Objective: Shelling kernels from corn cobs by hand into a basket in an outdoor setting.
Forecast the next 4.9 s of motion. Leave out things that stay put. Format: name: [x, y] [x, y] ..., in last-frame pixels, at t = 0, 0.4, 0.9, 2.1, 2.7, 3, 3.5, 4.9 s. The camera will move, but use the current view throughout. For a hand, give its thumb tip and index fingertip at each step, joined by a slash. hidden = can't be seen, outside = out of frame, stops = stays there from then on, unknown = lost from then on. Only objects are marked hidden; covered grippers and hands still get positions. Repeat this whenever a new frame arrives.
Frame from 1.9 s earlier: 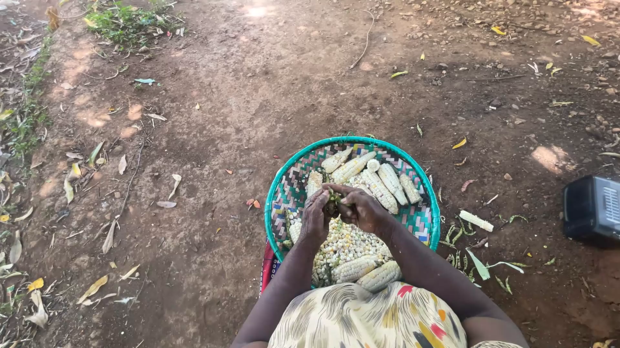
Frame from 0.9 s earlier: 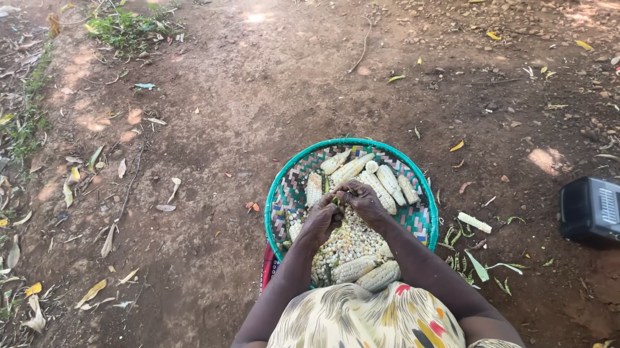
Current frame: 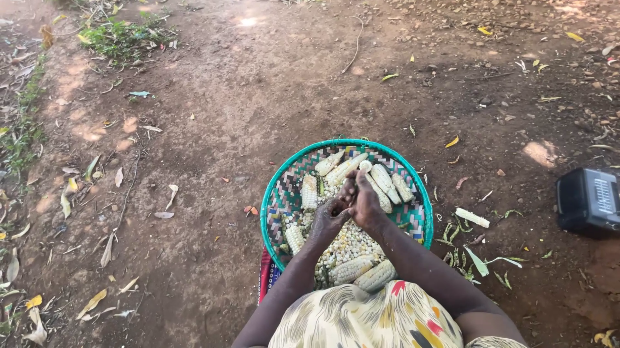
pale bean pod: [345, 202] [336, 198] [335, 198] [330, 198] [330, 198] [333, 197] [333, 196] [325, 197]
left hand: [354, 210]/[348, 212] [336, 200]/[341, 205] [336, 200]/[340, 205] [331, 206]/[336, 208] [329, 202]/[333, 204] [335, 201]/[340, 206] [335, 200]/[341, 209] [326, 202]/[329, 209]
right hand: [367, 170]/[348, 175] [343, 179]/[338, 179] [335, 186]/[337, 189] [333, 194]/[336, 196] [334, 193]/[332, 193] [333, 191]/[335, 193] [333, 190]/[333, 192] [328, 198]/[327, 196]

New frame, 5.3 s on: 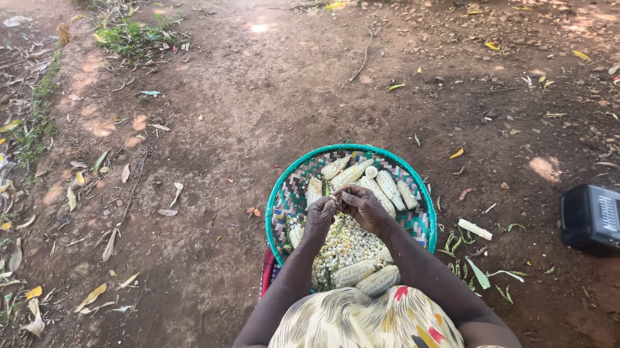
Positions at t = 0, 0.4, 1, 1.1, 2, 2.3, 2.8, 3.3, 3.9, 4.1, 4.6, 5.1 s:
yellowish bean pod: hidden hidden hidden hidden [326, 195] [318, 192] [321, 197] [322, 194] [317, 195] [318, 195] [312, 193] [325, 198]
left hand: [331, 205]/[338, 210] [333, 200]/[339, 205] [340, 208]/[341, 210] [339, 208]/[340, 210] [328, 199]/[335, 201] [313, 200]/[326, 202] [321, 206]/[322, 212] [315, 202]/[319, 208] [320, 201]/[325, 201] [316, 200]/[322, 206] [309, 198]/[320, 200] [326, 204]/[331, 201]
right hand: [341, 193]/[336, 192] [349, 186]/[344, 189] [413, 207]/[414, 200] [382, 222]/[373, 218] [330, 189]/[328, 190] [315, 183]/[318, 189] [322, 193]/[321, 199] [319, 201]/[316, 198] [323, 206]/[310, 192] [327, 205]/[314, 190] [317, 210]/[308, 192] [326, 199]/[324, 200]

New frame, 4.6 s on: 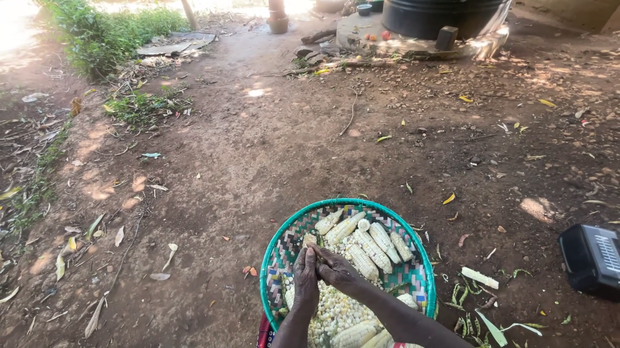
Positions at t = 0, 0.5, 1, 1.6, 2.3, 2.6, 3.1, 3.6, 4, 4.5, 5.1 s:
yellowish bean pod: [312, 246] [325, 252] [324, 257] [329, 251] [331, 254] [426, 199] hidden hidden hidden hidden hidden
left hand: [309, 252]/[320, 254] [327, 259]/[332, 255] [325, 268]/[324, 262] [326, 257]/[330, 259] [328, 261]/[331, 256] [330, 260]/[336, 261] [330, 258]/[335, 264] [330, 257]/[335, 266] [331, 259]/[336, 263] [330, 253]/[338, 260] [329, 258]/[328, 263]
right hand: [318, 266]/[308, 246] [326, 254]/[325, 255] [320, 261]/[317, 262] [327, 252]/[325, 252] [333, 250]/[333, 249] [423, 203]/[410, 187] [331, 248]/[321, 237] [333, 246]/[328, 245] [333, 241]/[333, 249] [333, 242]/[335, 247] [329, 246]/[329, 250]

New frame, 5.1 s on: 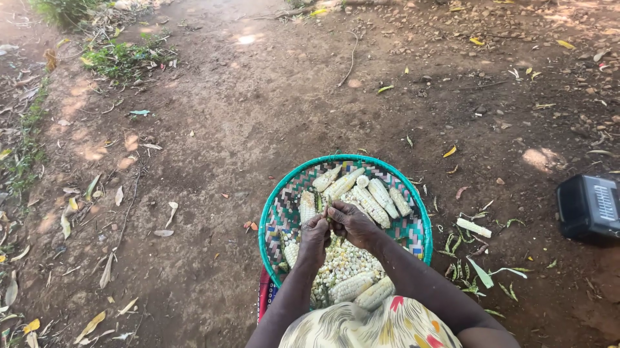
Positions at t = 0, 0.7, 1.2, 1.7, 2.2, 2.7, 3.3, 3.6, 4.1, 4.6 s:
left hand: [328, 220]/[327, 225] [320, 218]/[321, 225] [330, 216]/[335, 221] [331, 218]/[340, 224] [329, 219]/[338, 227] [332, 218]/[339, 229] [331, 221]/[336, 227] [323, 219]/[329, 228] [335, 218]/[338, 226] [325, 227]/[336, 222]

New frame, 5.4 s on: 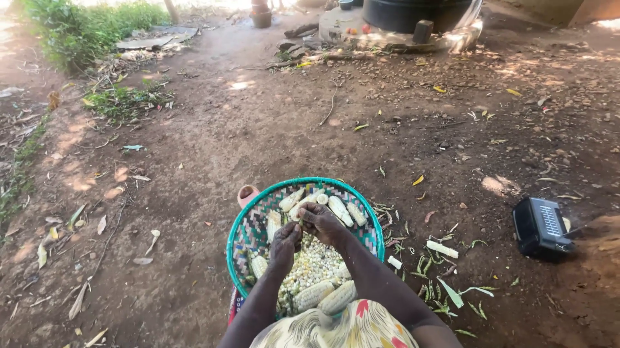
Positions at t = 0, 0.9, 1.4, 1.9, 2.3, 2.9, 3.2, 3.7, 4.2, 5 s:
green bean pod: [299, 221] [305, 214] [297, 209] [294, 210] [291, 215] [344, 181] hidden hidden hidden hidden
left hand: [297, 224]/[303, 231] [304, 219]/[308, 224] [292, 210]/[293, 214] [291, 211]/[294, 217] [298, 225]/[298, 219] [290, 212]/[296, 223] [303, 218]/[311, 224] [304, 218]/[305, 217] [299, 213]/[303, 217] [304, 223]/[304, 224]
right hand: [300, 210]/[300, 213] [306, 204]/[303, 210] [299, 210]/[297, 207] [297, 208]/[291, 208] [291, 211]/[290, 214] [354, 173]/[350, 172] [361, 174]/[338, 177] [319, 193]/[317, 190] [308, 211]/[310, 212] [306, 209]/[305, 215]

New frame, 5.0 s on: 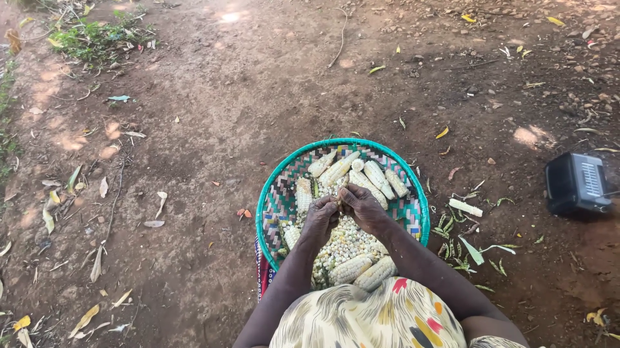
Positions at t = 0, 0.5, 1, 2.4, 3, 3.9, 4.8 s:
yellowish bean pod: [338, 197] [338, 194] [324, 191] [333, 197] [337, 198] [335, 199] [325, 214]
left hand: [337, 202]/[337, 204] [327, 200]/[323, 204] [314, 187]/[321, 199] [332, 196]/[337, 200] [336, 198]/[340, 202] [334, 206]/[340, 206] [299, 185]/[307, 189]
right hand: [340, 188]/[339, 195] [336, 198]/[334, 195] [340, 199]/[327, 182] [335, 200]/[334, 194] [336, 200]/[335, 198] [339, 196]/[339, 198] [331, 218]/[327, 223]

